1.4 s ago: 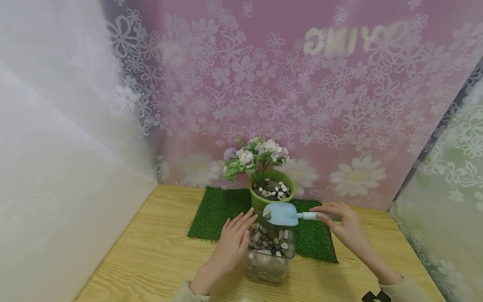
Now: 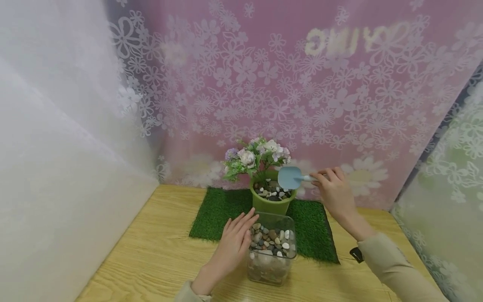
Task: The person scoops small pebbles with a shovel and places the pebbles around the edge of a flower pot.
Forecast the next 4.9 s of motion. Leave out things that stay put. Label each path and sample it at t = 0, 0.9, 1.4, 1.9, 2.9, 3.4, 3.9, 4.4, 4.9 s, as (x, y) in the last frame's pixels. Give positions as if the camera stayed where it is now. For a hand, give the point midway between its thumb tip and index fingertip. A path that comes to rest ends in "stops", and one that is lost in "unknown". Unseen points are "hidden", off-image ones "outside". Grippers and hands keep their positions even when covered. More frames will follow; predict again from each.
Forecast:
light blue toy shovel: (294, 178) (291, 196) (287, 224) (289, 224) (284, 223) (281, 231) (273, 235) stops
right hand: (316, 179) (320, 189) (304, 207) (304, 207) (302, 205) (298, 216) (298, 227) stops

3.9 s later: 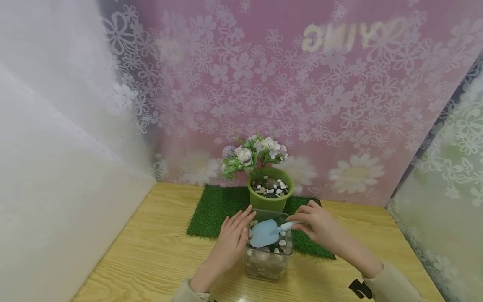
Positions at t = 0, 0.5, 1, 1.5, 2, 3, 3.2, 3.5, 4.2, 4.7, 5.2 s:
light blue toy shovel: (270, 232) (269, 233) (269, 233) (269, 233) (276, 227) (282, 230) (282, 230) (284, 223) (301, 192) (302, 190) (301, 183)
small beige pebble: hidden hidden hidden hidden (254, 225) (262, 224) (262, 223) (264, 217) (283, 186) (285, 189) hidden
right hand: (295, 223) (295, 230) (296, 227) (294, 226) (305, 226) (313, 235) (313, 235) (316, 228) (329, 197) (326, 190) (328, 185)

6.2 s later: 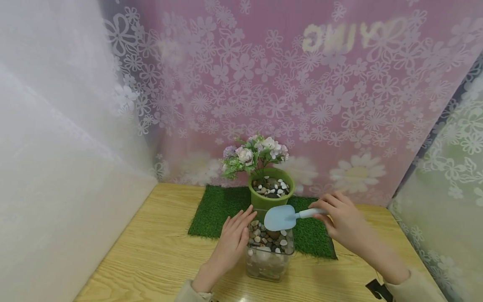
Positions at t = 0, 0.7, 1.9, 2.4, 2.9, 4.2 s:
light blue toy shovel: (287, 216) (275, 230) (270, 229) (269, 236) (270, 234) (284, 232)
right hand: (315, 210) (299, 220) (293, 217) (292, 225) (297, 226) (314, 232)

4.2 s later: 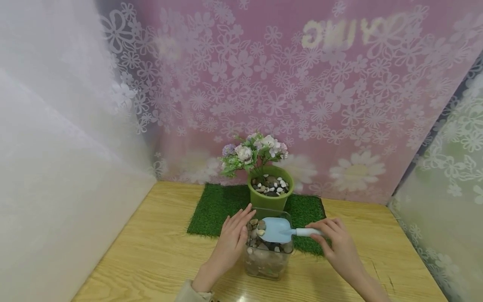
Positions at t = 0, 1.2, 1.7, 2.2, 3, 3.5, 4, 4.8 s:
light blue toy shovel: (283, 231) (297, 184) (288, 177) (283, 174) (285, 170) (301, 178) (309, 198) (326, 232)
small scoop of gray and cream pebbles: (261, 229) (278, 181) (272, 179) hidden hidden hidden hidden hidden
right hand: (313, 231) (323, 185) (310, 175) (303, 169) (306, 167) (326, 185) (333, 208) (352, 240)

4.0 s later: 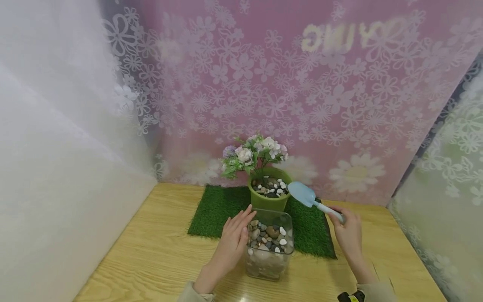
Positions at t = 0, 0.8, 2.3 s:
light blue toy shovel: (309, 199) (326, 233) (330, 242)
right hand: (333, 209) (352, 241) (337, 259)

